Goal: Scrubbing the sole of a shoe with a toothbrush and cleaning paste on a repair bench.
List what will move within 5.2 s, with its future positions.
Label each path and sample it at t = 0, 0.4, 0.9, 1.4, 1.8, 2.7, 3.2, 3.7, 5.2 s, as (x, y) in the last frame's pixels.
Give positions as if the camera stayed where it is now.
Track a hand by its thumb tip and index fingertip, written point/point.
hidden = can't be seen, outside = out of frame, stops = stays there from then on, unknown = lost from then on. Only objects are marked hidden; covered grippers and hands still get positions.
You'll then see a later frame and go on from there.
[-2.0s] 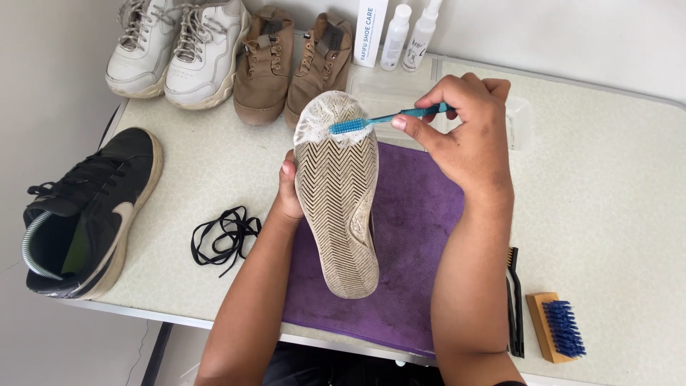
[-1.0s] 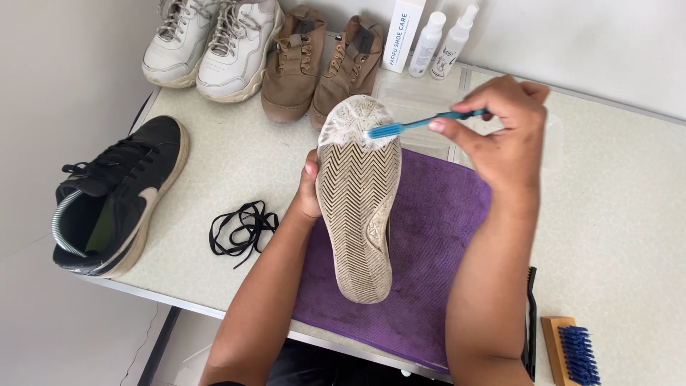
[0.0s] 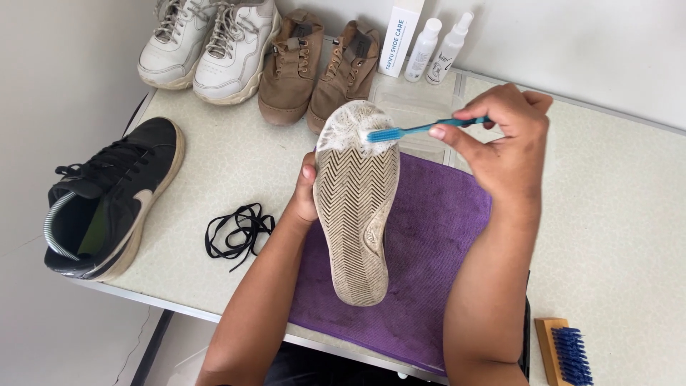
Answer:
sneaker with beige herringbone sole: (357, 202) (358, 200) (359, 202) (361, 202) (359, 202) (357, 230) (345, 226) (353, 231) (341, 183)
blue toothbrush: (428, 128) (431, 126) (429, 114) (428, 128) (438, 123) (442, 170) (436, 181) (430, 184) (446, 191)
left hand: (308, 169)/(341, 179) (309, 166)/(345, 171) (311, 168)/(347, 169) (315, 169)/(347, 180) (309, 154)/(356, 141) (345, 159)/(374, 182) (343, 153)/(367, 175) (353, 170)/(366, 179) (373, 223)/(376, 143)
right hand: (431, 126)/(460, 121) (431, 125)/(461, 120) (431, 120)/(462, 118) (428, 128)/(457, 121) (435, 123)/(466, 119) (439, 168)/(461, 171) (438, 182)/(455, 185) (429, 191)/(423, 168) (451, 197)/(460, 198)

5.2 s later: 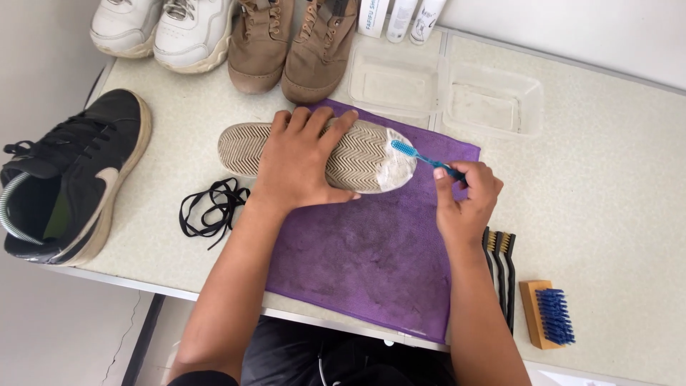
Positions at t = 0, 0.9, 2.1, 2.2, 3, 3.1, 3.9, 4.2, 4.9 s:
blue toothbrush: (429, 161) (435, 150) (429, 156) (436, 149) (429, 157) (433, 148) (423, 156) (427, 157) (418, 169)
left hand: (353, 197)/(352, 111) (373, 186)/(356, 103) (383, 188)/(362, 109) (383, 189)/(362, 110) (381, 192)/(362, 112) stops
right hand: (433, 167)/(443, 167) (435, 154)/(446, 159) (429, 156)/(446, 158) (433, 151)/(452, 155) (432, 157)/(449, 157) (439, 150)/(455, 151) (425, 158)/(441, 158) (431, 159)/(444, 160) (424, 167)/(439, 162)

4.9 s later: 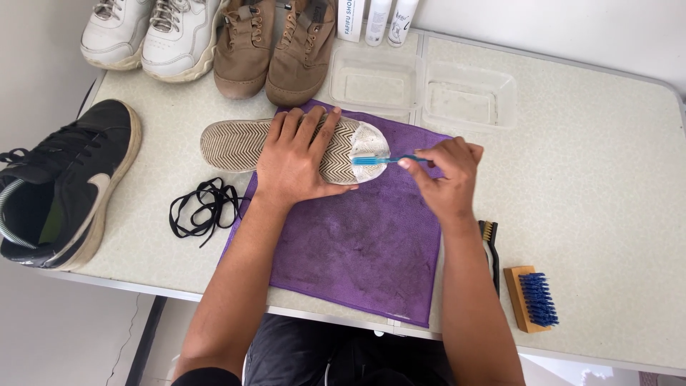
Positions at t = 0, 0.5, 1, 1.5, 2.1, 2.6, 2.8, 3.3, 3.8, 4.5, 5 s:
blue toothbrush: (398, 160) (401, 149) (407, 152) (394, 161) (398, 158) (420, 144) (394, 157) (417, 146) (393, 159) (414, 142) (402, 160)
right hand: (403, 158)/(417, 152) (407, 150)/(420, 148) (409, 153)/(424, 150) (399, 158)/(413, 154) (402, 157)/(417, 154) (416, 148)/(432, 147) (400, 154)/(414, 152) (414, 148)/(429, 147) (398, 155)/(413, 153) (412, 143)/(424, 148) (407, 155)/(423, 153)

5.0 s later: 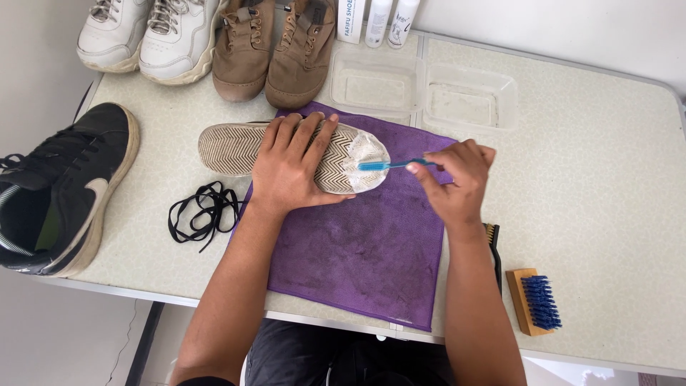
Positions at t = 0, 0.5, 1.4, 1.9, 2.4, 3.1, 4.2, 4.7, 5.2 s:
blue toothbrush: (404, 164) (411, 150) (416, 149) (407, 160) (404, 151) (400, 159) (409, 154) (404, 158) (410, 145)

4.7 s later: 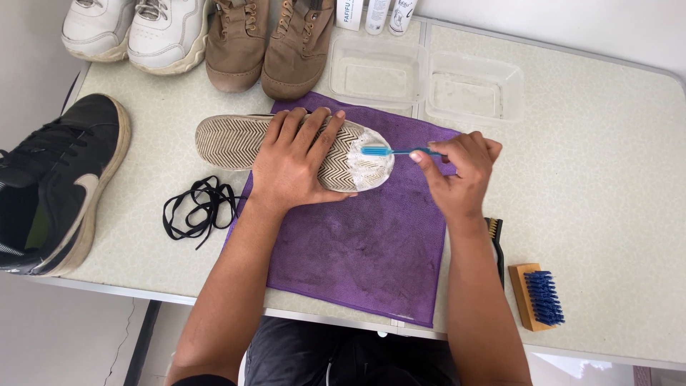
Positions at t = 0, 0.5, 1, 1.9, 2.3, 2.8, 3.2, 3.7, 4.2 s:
blue toothbrush: (406, 152) (412, 139) (409, 152) (401, 156) (411, 155) (397, 161) (397, 166) (403, 157) (397, 165)
right hand: (414, 147)/(429, 145) (417, 140)/(431, 142) (411, 148)/(426, 147) (408, 151)/(422, 150) (412, 152)/(427, 150) (403, 157)/(417, 155) stops

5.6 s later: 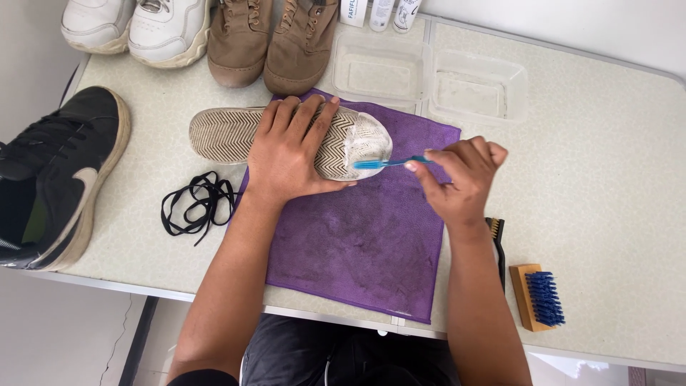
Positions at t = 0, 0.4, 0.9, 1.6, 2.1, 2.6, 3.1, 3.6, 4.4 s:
blue toothbrush: (402, 163) (382, 176) (394, 164) (404, 156) (392, 166) (404, 152) (405, 161) (396, 166) (410, 158)
left hand: (360, 184)/(335, 100) (357, 185)/(336, 100) (355, 174)/(318, 87) (360, 171)/(325, 91) (358, 176)/(326, 91) (359, 177)/(330, 95) stops

